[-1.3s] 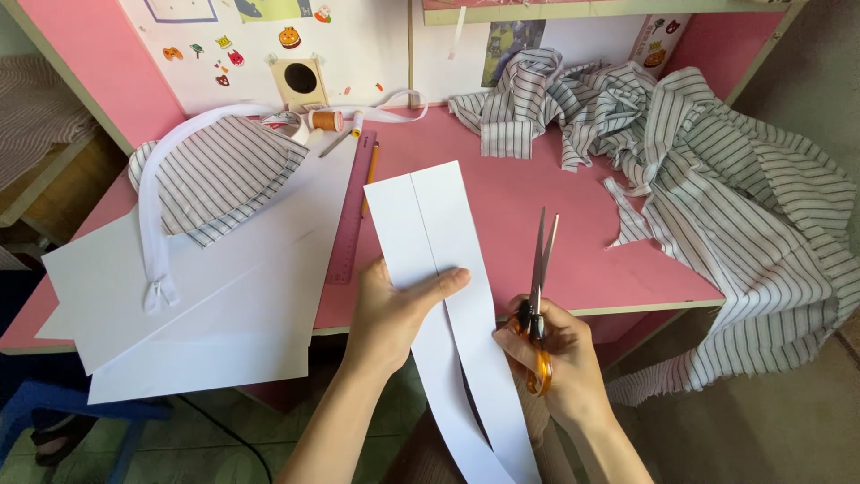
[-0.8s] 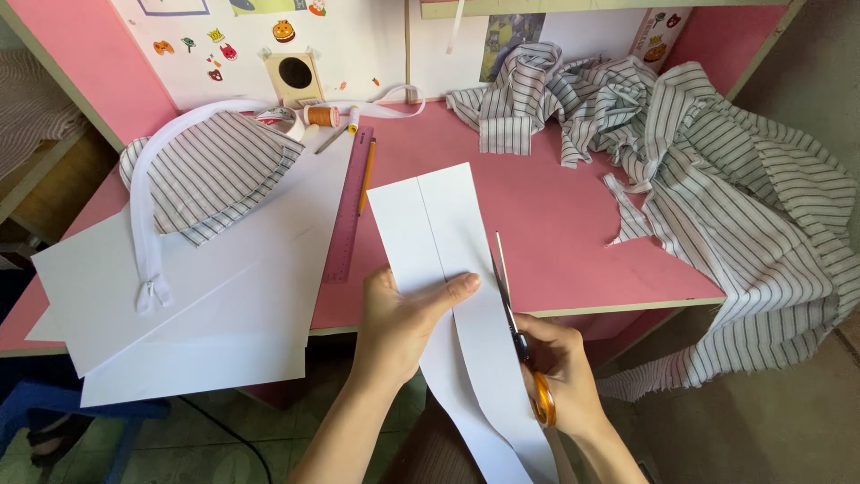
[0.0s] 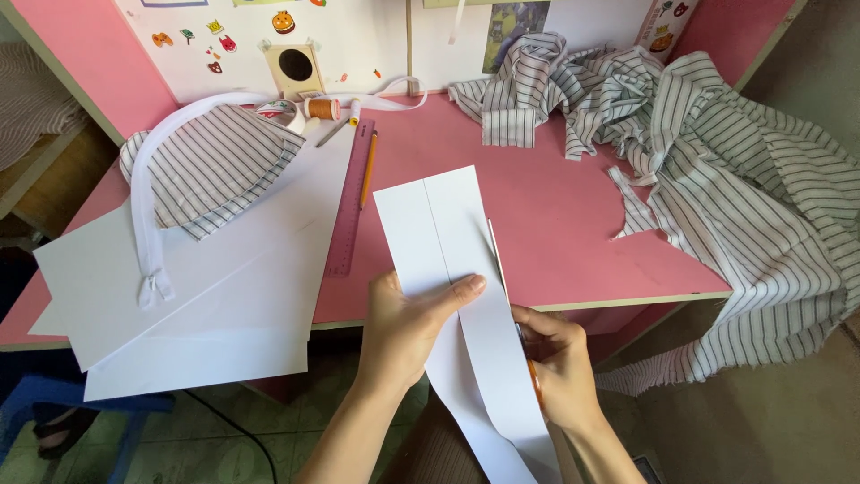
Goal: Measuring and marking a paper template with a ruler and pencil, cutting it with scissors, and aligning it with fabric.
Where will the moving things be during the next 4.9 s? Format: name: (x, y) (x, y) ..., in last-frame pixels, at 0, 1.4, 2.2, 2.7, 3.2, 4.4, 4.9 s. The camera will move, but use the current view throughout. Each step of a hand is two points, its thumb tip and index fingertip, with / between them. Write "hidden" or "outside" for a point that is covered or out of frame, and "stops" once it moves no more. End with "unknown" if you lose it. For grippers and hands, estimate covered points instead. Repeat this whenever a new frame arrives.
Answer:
orange-handled scissors: (519, 333) (519, 332) (507, 308) (517, 321) (527, 312) stops
white paper strip: (441, 339) (443, 337) (440, 335) (441, 332) (460, 344) stops
white paper strip: (489, 329) (490, 330) (486, 329) (490, 327) (506, 329) stops
left hand: (484, 280)/(474, 274) (486, 282)/(475, 279) (483, 280)/(474, 269) (483, 279)/(474, 267) (504, 298)/(496, 283) stops
right hand: (493, 354)/(486, 304) (492, 355)/(490, 300) (487, 342)/(482, 299) (505, 355)/(489, 304) (496, 325)/(488, 283) (501, 325)/(495, 284) (505, 327)/(496, 281)

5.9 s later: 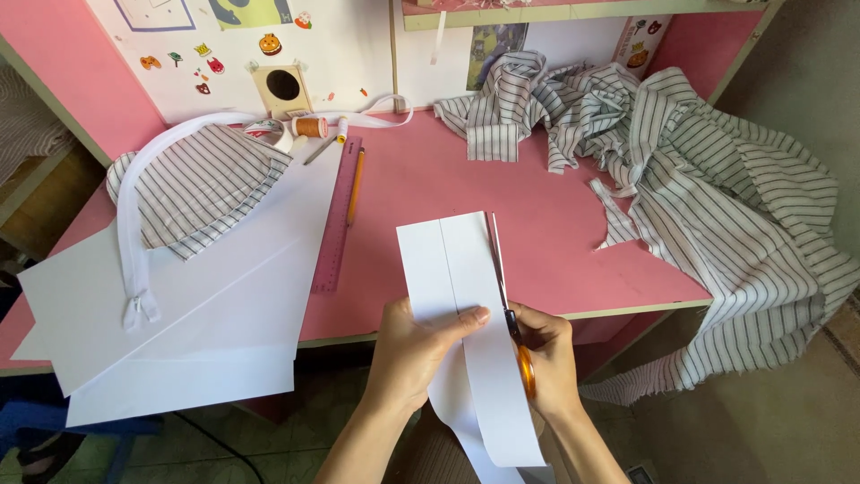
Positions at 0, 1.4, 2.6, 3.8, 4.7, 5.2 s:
orange-handled scissors: (512, 323) (506, 319) (485, 352) (499, 347) (496, 342) (493, 343)
white paper strip: (447, 360) (447, 360) (440, 343) (472, 356) stops
white paper strip: (488, 344) (487, 343) (487, 312) (505, 299) (498, 302) (497, 303)
left hand: (487, 313)/(479, 301) (486, 315)/(477, 305) (420, 263)/(421, 298) (453, 289)/(448, 321) stops
right hand: (486, 328)/(476, 310) (482, 334)/(472, 301) (468, 378)/(477, 375) (480, 368)/(468, 358) (489, 370)/(462, 348) (477, 370)/(457, 340)

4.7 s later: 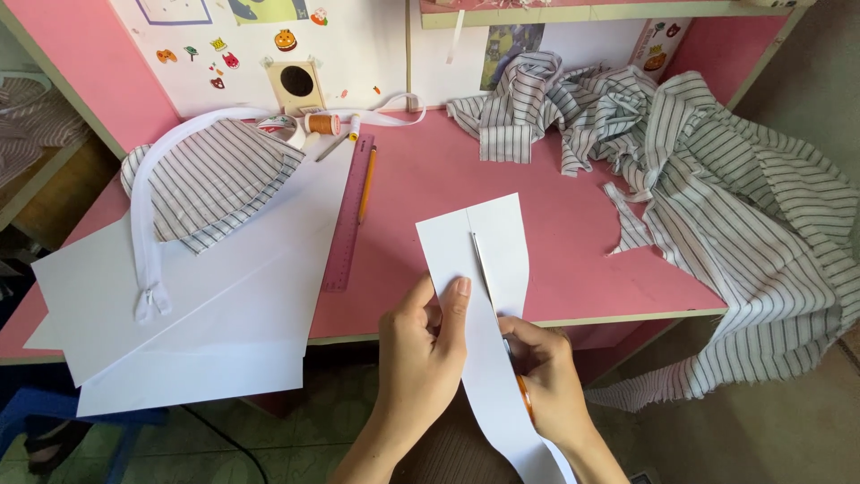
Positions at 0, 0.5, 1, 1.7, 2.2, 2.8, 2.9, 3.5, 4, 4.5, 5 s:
orange-handled scissors: (507, 343) (503, 344) (498, 344) (493, 343) (491, 340) (486, 337) (484, 336) (483, 333) (491, 198) (475, 138) (538, 158)
white paper strip: (482, 355) (479, 356) (474, 357) (468, 369) (471, 371) (467, 370) (467, 371) (464, 370) (435, 302) (407, 234) (410, 213)
white paper strip: (511, 302) (509, 304) (497, 303) (502, 316) (500, 314) (495, 315) (494, 316) (491, 315) (517, 279) (467, 203) (462, 176)
left hand: (465, 287)/(465, 315) (462, 286)/(461, 317) (455, 286)/(444, 328) (431, 270)/(421, 318) (440, 278)/(417, 325) (437, 276)/(419, 323) (435, 276)/(420, 322) (432, 274)/(409, 321) (390, 163)/(389, 200) (382, 85)/(357, 88) (380, 211)/(392, 186)
right hand: (498, 371)/(472, 348) (486, 370)/(467, 340) (495, 368)/(463, 338) (473, 361)/(509, 263) (470, 360)/(477, 298) (471, 360)/(481, 309) (470, 359)/(480, 308) (476, 361)/(480, 312) (466, 211)/(494, 220) (448, 141)/(503, 114) (533, 176)/(536, 165)

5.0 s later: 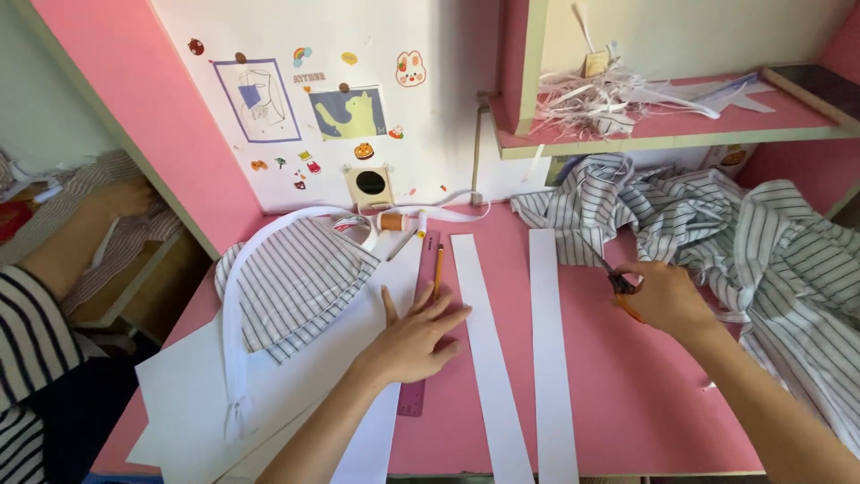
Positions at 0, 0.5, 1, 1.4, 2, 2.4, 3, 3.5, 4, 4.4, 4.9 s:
long striped fabric strip: (583, 229) (583, 229) (583, 229) (583, 229) (588, 207) (546, 258) (577, 341) (575, 354) (523, 336) (514, 347) (509, 368)
white zipper: (232, 296) (232, 306) (251, 282) (297, 279) (289, 287) stops
rounded striped fabric piece: (296, 282) (296, 282) (293, 284) (275, 274) (262, 281) stops
left hand: (461, 346)/(470, 313) (246, 332)/(224, 316) (294, 325)/(276, 298) (308, 315)/(325, 279) (436, 282)/(440, 255) (513, 310)/(511, 280) (551, 295)/(550, 272) (598, 336)/(587, 286) (508, 224)/(508, 197) (507, 249)/(501, 215) (487, 289)/(484, 254)
right hand: (611, 293)/(612, 278) (616, 296)/(621, 277) (573, 311)/(568, 295) (566, 324)/(565, 294) (615, 206)/(607, 210) (555, 323)/(567, 297) (546, 481)/(531, 473) outside outside outside outside

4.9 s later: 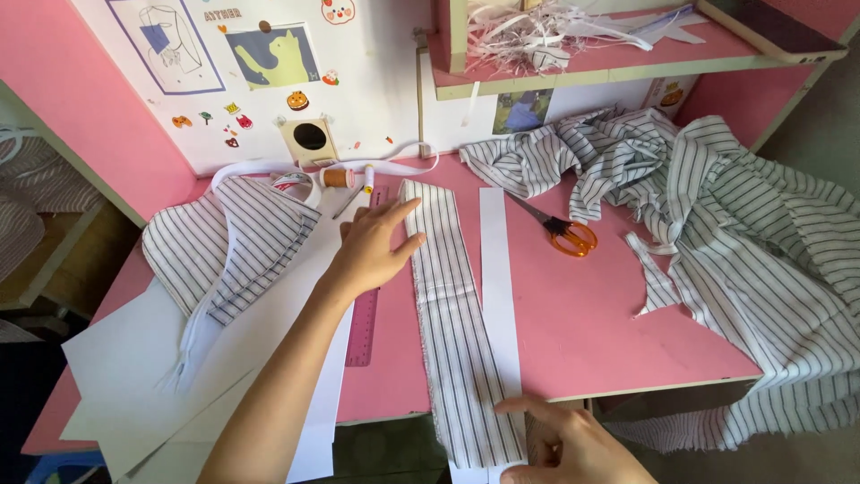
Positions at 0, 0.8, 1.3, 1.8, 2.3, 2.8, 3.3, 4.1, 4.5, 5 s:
white paper strip: (468, 475) hidden hidden hidden hidden (427, 63) (419, 194) (458, 276) (462, 275) (468, 290)
white paper strip: (501, 316) (508, 329) (516, 312) (538, 303) (530, 287) (531, 261) stops
long striped fabric strip: (453, 316) (448, 297) (447, 292) (444, 294) (444, 290) (501, 58) (424, 185) (452, 294) stops
left hand: (423, 238)/(421, 204) (465, 434)/(468, 414) (462, 430)/(463, 406) (442, 417)/(457, 407) (449, 390)/(462, 392) outside outside (347, 172)/(344, 169) (363, 166)/(358, 163) (420, 207)/(414, 182)
right hand: (510, 479)/(495, 420) (521, 366)/(528, 339) (517, 423)/(513, 352) (510, 386)/(505, 351) (498, 361)/(493, 303) (458, 153)/(450, 107) (442, 321)/(427, 309) (563, 366)/(562, 349) (565, 378)/(555, 337) (491, 304)/(478, 280)

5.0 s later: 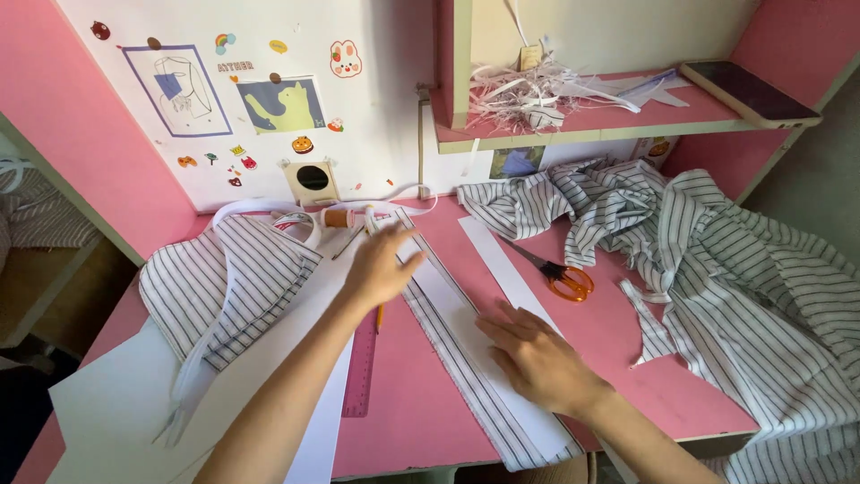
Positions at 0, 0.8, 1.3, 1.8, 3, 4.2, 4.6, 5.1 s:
white paper strip: (468, 336) (463, 332) (466, 331) (463, 336) (453, 344) (450, 345) stops
yellow pencil: (379, 315) (370, 256) (368, 246) (364, 260) stops
left hand: (421, 251)/(416, 226) (444, 302)/(416, 263) (462, 295)/(450, 251) (466, 324)/(460, 277) (451, 340)/(446, 281) (446, 328)/(432, 276) (445, 327)/(427, 280) (445, 317)/(434, 269)
right hand: (491, 352)/(478, 327) (491, 351)/(475, 332) (493, 350)/(469, 325) (499, 350)/(476, 324) (495, 358)/(458, 338) stops

